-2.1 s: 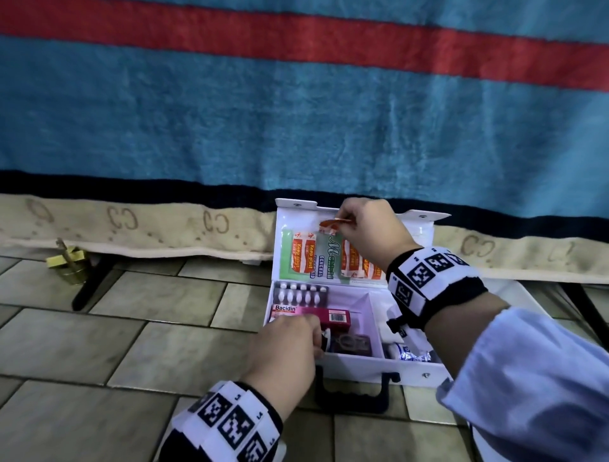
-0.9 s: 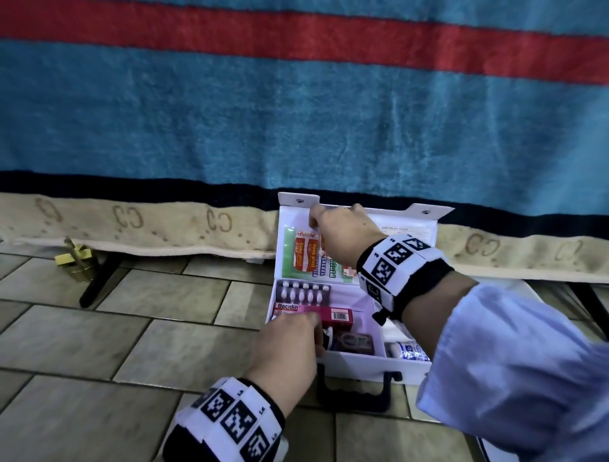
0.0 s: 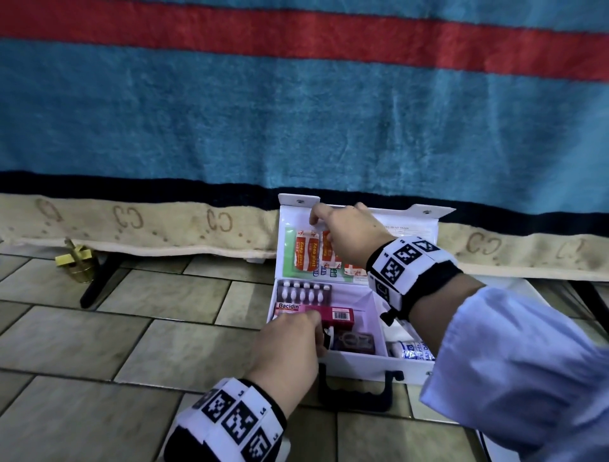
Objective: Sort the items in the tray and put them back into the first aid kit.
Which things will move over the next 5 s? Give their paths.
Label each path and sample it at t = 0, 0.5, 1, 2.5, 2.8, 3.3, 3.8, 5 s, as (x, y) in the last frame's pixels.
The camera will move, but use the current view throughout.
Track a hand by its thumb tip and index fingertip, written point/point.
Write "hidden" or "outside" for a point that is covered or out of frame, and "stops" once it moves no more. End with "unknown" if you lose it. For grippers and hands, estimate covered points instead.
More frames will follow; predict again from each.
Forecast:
orange adhesive bandage: hidden hidden (519, 417) (500, 281) (396, 219) (374, 231) (368, 251) (358, 252)
left hand: (310, 335)/(323, 333) (310, 332)/(324, 333) (316, 334)/(319, 343) (319, 337)/(322, 344) (315, 332)/(319, 342) (313, 336)/(319, 344) (317, 332)/(320, 342) (320, 343)/(323, 349)
right hand: (339, 227)/(313, 219) (337, 230)/(317, 221) (500, 284)/(506, 274) (512, 285)/(510, 295) (408, 221)/(406, 234) (374, 223)/(384, 232) (362, 232)/(363, 240) (487, 417)/(511, 403)

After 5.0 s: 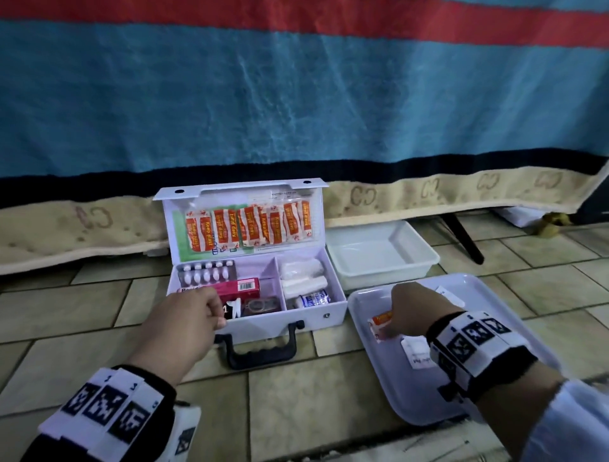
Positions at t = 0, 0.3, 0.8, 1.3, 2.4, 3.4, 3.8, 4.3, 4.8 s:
orange adhesive bandage: (382, 325) (382, 323) (326, 230) (303, 175) (281, 197) (278, 208) stops
left hand: (221, 315)/(220, 319) (221, 314)/(218, 319) (218, 308)/(218, 313) (219, 306)/(218, 310) (222, 308)/(217, 313) (235, 314)/(242, 315) (365, 313)/(367, 293) (422, 341)/(411, 320) (408, 335)/(408, 327)
right hand: (377, 338)/(394, 321) (382, 334)/(398, 324) (328, 224)/(326, 223) (305, 167)/(305, 167) (292, 191)/(283, 194) (410, 268)/(397, 255) (419, 275)/(401, 268) (454, 321)/(457, 298) (454, 306)/(456, 308)

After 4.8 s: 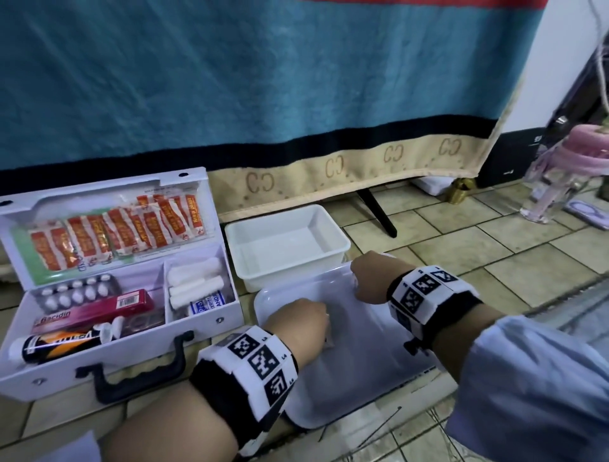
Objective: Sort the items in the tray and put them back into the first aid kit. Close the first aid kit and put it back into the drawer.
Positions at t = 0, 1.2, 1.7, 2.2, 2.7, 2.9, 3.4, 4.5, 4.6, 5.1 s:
white first aid kit case: (114, 281) (114, 281) (114, 281) (114, 281) (114, 281) (114, 281) (114, 281) (114, 281) (125, 275) (98, 289)
white alcohol pad packet: (355, 280) (140, 187) (132, 221) (145, 239) stops
white alcohol pad packet: (326, 333) (83, 259) (82, 255) (77, 243) (89, 237) (90, 223) (125, 189) (172, 223) (171, 222) (151, 235)
left hand: (312, 325)/(316, 315) (87, 259)/(90, 239) (88, 249)/(85, 243) (73, 230)/(59, 236) (87, 223)/(73, 235) (87, 223)/(73, 227) (96, 231)/(112, 215) (16, 198)/(4, 159) (13, 200)/(14, 172) outside
right hand: (360, 286)/(364, 288) (137, 186)/(135, 184) (125, 210)/(116, 211) (142, 206)/(127, 218) (87, 232)/(83, 218) (82, 219)/(88, 221) (133, 174)/(100, 172) (166, 198)/(144, 205) (166, 197)/(145, 203) (168, 174)/(172, 172)

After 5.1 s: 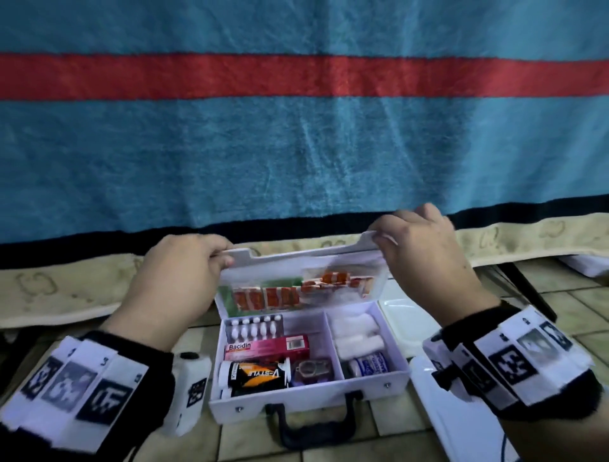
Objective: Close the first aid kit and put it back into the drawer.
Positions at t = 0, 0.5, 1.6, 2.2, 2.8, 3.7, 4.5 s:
white first aid kit case: (304, 333) (310, 356) (301, 348) (295, 349) stops
white plastic tub: (407, 319) (407, 319) (407, 319) (460, 300) (496, 283) (457, 309) (456, 309)
clear plastic lid: hidden hidden hidden (494, 340) (530, 298) (442, 307) (446, 303)
left hand: (227, 250)/(237, 254) (250, 436)/(247, 417) (242, 386)/(263, 337) (456, 365)/(454, 362) (450, 296)/(472, 286) (416, 285)/(410, 302) (401, 292)/(380, 293)
right hand: (375, 240)/(372, 236) (399, 396)/(391, 394) (419, 375)/(397, 342) (523, 339)/(515, 339) outside/(601, 280) (470, 283)/(462, 280) (478, 277)/(499, 283)

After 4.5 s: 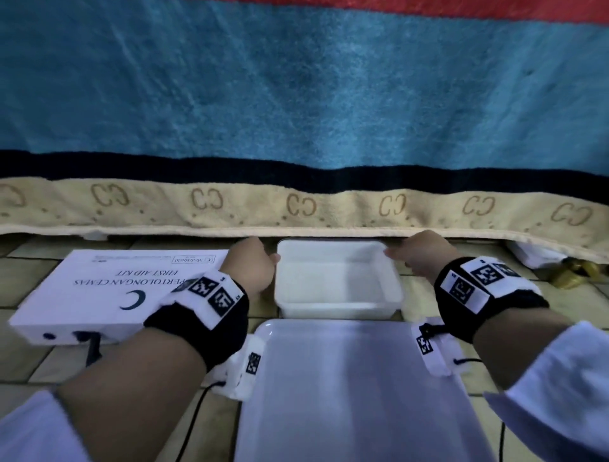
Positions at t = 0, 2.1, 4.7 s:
left hand: (276, 253)/(261, 252) (41, 392)/(44, 390) (211, 435)/(214, 433)
right hand: (379, 249)/(399, 258) outside (400, 444)/(386, 425)

